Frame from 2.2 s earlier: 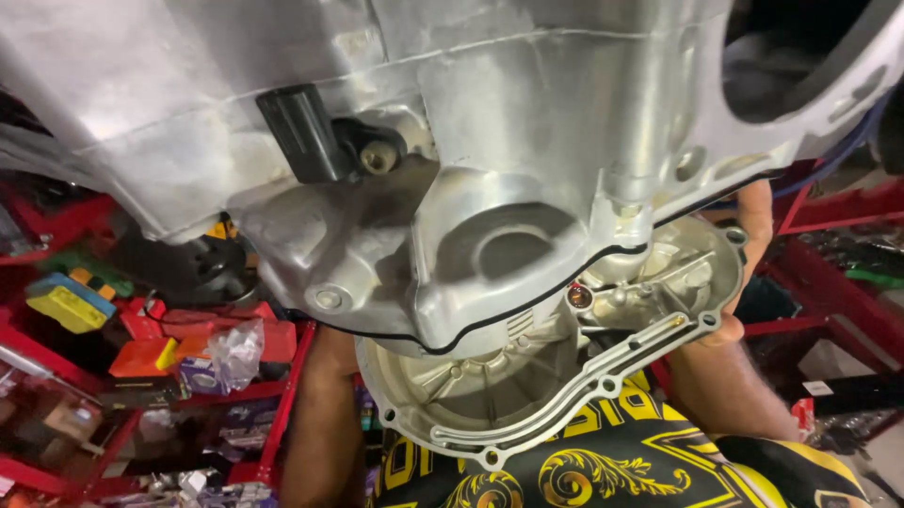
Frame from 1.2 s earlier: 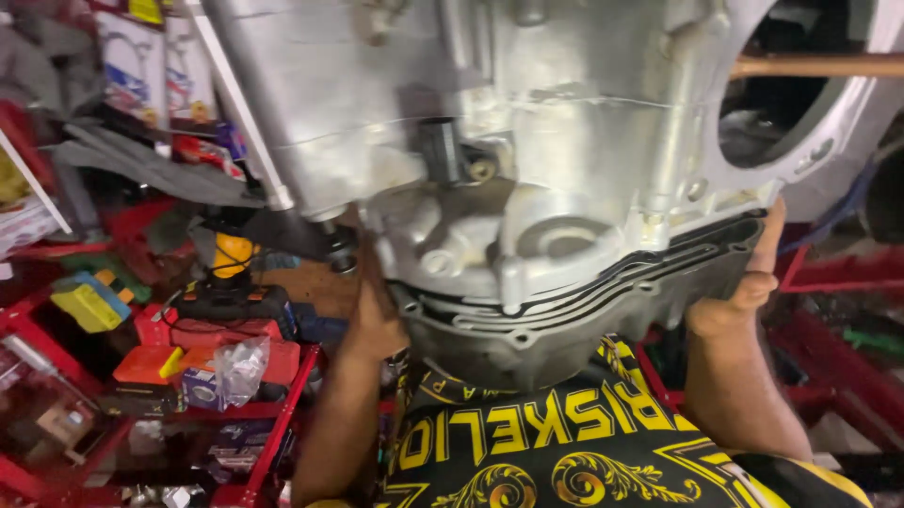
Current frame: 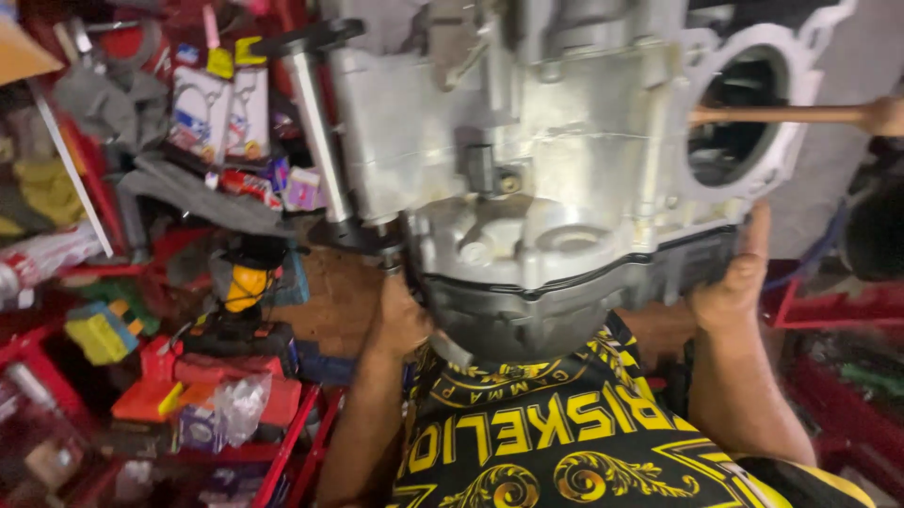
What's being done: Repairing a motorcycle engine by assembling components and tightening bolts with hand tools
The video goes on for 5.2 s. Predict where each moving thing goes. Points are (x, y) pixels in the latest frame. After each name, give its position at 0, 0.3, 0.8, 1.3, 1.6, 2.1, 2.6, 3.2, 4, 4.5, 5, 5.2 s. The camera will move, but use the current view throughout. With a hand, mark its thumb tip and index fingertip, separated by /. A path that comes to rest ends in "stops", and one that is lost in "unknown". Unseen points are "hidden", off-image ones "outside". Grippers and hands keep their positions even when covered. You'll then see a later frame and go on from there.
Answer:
black engine side cover: (558, 308) (542, 313) (528, 327) (523, 352) (550, 335) (550, 247) (527, 236) (546, 242) (547, 240) (519, 249) (553, 234) (536, 225)
left hand: (417, 298)/(408, 229) (453, 279)/(450, 211) (500, 248)/(501, 187) (541, 234)/(535, 175) (512, 257)/(487, 190) (460, 325)/(415, 227) (475, 347)/(428, 240) (528, 370)/(467, 204) (515, 376)/(487, 252) (493, 374)/(477, 246) (514, 380)/(485, 252) (330, 343)/(269, 308)
right hand: (752, 265)/(752, 190) (751, 266)/(735, 198) (742, 265)/(711, 187) (749, 269)/(721, 176) (708, 274)/(741, 191) (736, 272)/(765, 151) (685, 299)/(738, 166) outside/(561, 484) (519, 465)/(551, 431) (758, 435)/(802, 387) (728, 411)/(766, 395) (593, 286)/(606, 279)

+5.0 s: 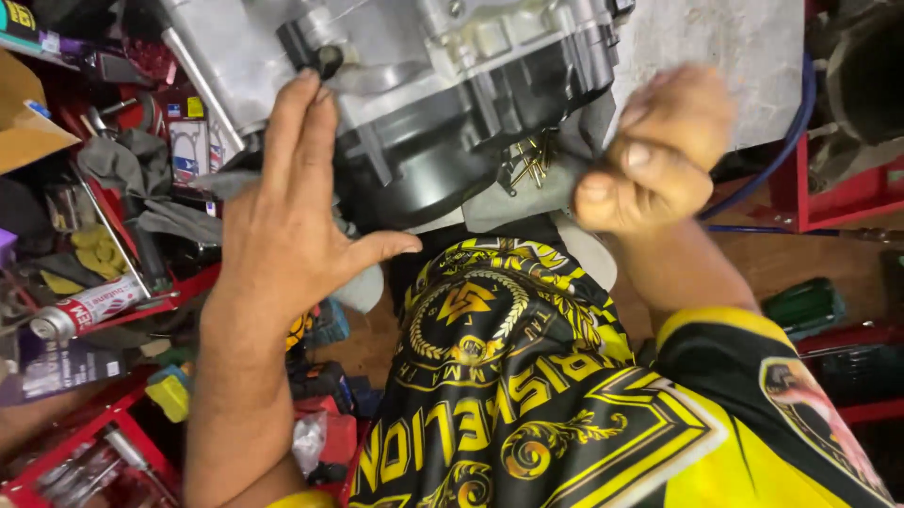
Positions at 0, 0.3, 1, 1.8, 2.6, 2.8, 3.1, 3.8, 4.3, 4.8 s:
small grey wiping rag: (360, 286) (360, 286) (367, 329) (371, 230) hidden hidden hidden hidden hidden hidden
grey work cloth: (530, 190) (530, 190) (530, 190) (548, 163) (595, 146) stops
small black bracket: hidden hidden (513, 175) (513, 175) (513, 175) (513, 175) (516, 178) (525, 187) (532, 194) (560, 199)
gold bolt: hidden hidden hidden hidden hidden hidden hidden (565, 184) (565, 203) (605, 240)
left hand: (425, 249)/(323, 97) (253, 251)/(194, 227) (375, 300)/(377, 288) (460, 219)/(443, 184) (510, 210)/(505, 189) (530, 193)/(527, 174) (535, 184)/(528, 156) (522, 183)/(521, 171) (541, 198)/(546, 193) (578, 200)/(569, 191)
right hand: (594, 183)/(623, 151) (532, 183)/(542, 172) (348, 306)/(352, 272) (561, 166)/(569, 140) (562, 167)/(569, 160) (556, 165)/(568, 162) (553, 158)/(563, 158) (573, 180)/(573, 173) (539, 199)/(541, 177) (600, 209)/(603, 187)

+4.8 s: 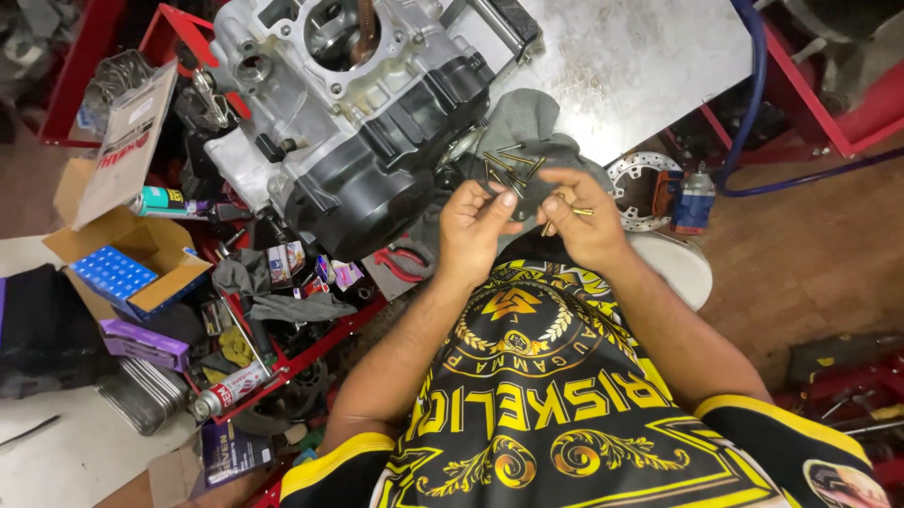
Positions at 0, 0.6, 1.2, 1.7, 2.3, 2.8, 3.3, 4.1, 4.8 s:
small black bracket: (506, 202) (501, 146) (495, 76) (493, 71) (487, 70) hidden hidden (514, 88) (514, 88)
gold bolt: (549, 223) (570, 204) (512, 102) (496, 95) stops
gold bolt: (579, 210) (587, 165) (564, 133) (529, 110) (476, 132) hidden hidden (496, 118) (496, 118)
left hand: (506, 195)/(501, 191) (542, 201)/(535, 199) (497, 79)/(482, 86) (492, 80)/(479, 83) (484, 81)/(488, 46) (486, 85)/(496, 51) unknown
right hand: (545, 200)/(544, 182) (548, 165)/(542, 175) (526, 118)/(534, 113) (488, 111)/(502, 97) (494, 151)/(493, 139) (471, 137)/(474, 135) (484, 138)/(524, 128) (508, 167)/(512, 161) (504, 181)/(513, 169)

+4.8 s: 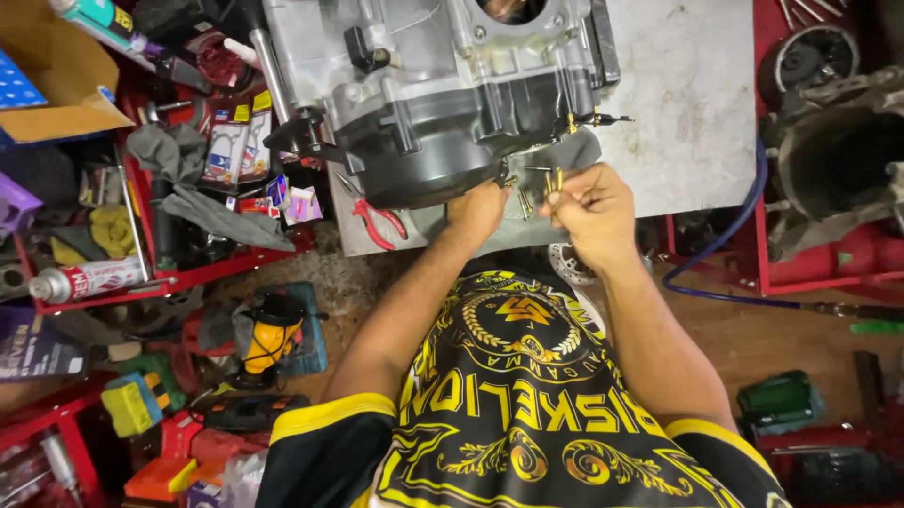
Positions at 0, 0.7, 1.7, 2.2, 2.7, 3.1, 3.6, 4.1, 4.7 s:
grey work cloth: (537, 169) (537, 169) (537, 169) (537, 169) (537, 169) (537, 169) (537, 169) (487, 214) (504, 193)
gold bolt: (557, 181) (490, 118) (436, 159) (450, 157) stops
gold bolt: hidden hidden (323, 233) (325, 264) (368, 193) (366, 182) (363, 167) stops
gold bolt: hidden hidden (310, 234) (300, 225) (291, 217) (279, 227) (312, 203) (324, 193) (337, 181)
left hand: (508, 188)/(496, 201) (440, 256)/(448, 252) (304, 241)/(312, 227) (284, 251)/(288, 246) (297, 225)/(289, 199) (306, 217)/(294, 204) (310, 212)/(304, 216) (340, 209)/(336, 214) (353, 201)/(351, 200)
right hand: (551, 197)/(565, 191) (478, 127)/(484, 136) (375, 187)/(411, 184) (292, 271)/(310, 255) (342, 221)/(347, 226) (283, 182)/(308, 204) (348, 223)/(371, 221) (538, 215)/(543, 212) (544, 195)/(546, 195)

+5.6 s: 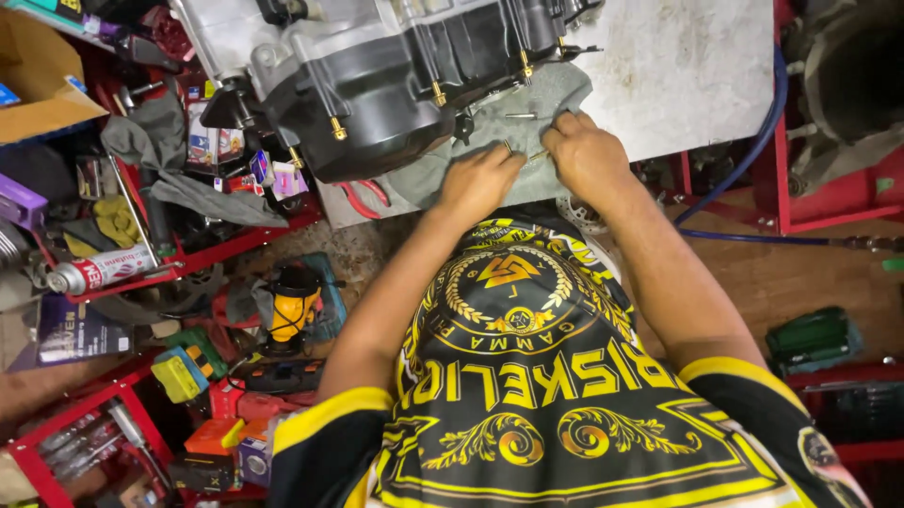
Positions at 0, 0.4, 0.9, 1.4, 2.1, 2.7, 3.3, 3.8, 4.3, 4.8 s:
gold bolt: (506, 145) (437, 159) (342, 179) (324, 160) (320, 165) hidden hidden hidden hidden hidden
gold bolt: (537, 155) (540, 143) (522, 162) (444, 207) (475, 225) (502, 179) (533, 171) (419, 167) hidden hidden
left hand: (515, 171)/(520, 164) (508, 165)/(506, 162) (350, 200)/(343, 194) (330, 183)/(331, 178) (317, 184)/(318, 181) (318, 160)/(318, 156) (361, 179)/(355, 170) (366, 175)/(364, 182) (418, 185)/(413, 191) (426, 190)/(421, 183)
right hand: (553, 150)/(554, 147) (550, 156)/(555, 149) (529, 172)/(533, 162) (451, 218)/(455, 215) (479, 233)/(485, 230) (510, 197)/(518, 191) (535, 184)/(542, 180) (423, 178)/(425, 174) (458, 177)/(464, 172) (443, 180)/(448, 184)

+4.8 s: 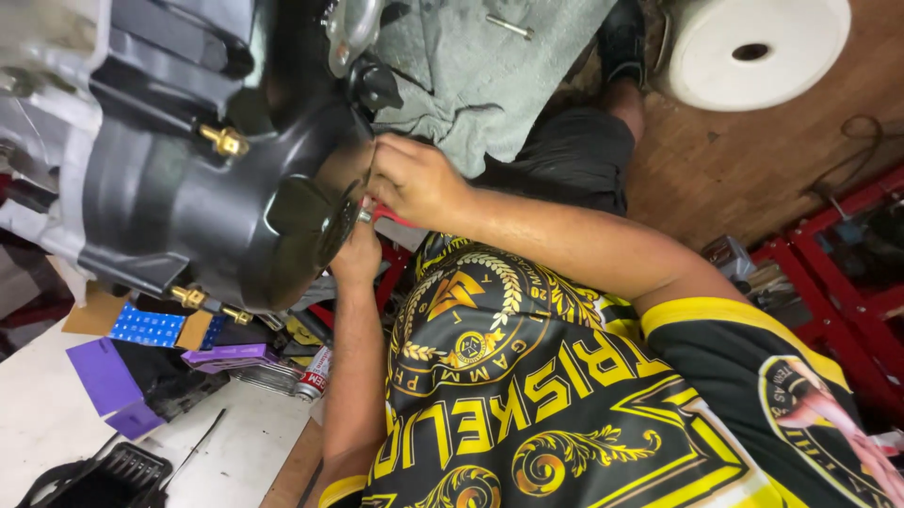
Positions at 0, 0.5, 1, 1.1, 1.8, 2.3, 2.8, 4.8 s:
left hand: (364, 195)/(355, 191) (472, 172)/(473, 161) (521, 49)/(510, 59) (509, 61)/(499, 77) (408, 118)/(416, 115) (406, 127)/(413, 122) (398, 119)/(415, 120) (395, 109)/(386, 98)
right hand: (358, 178)/(367, 177) (473, 25)/(460, 26) unknown

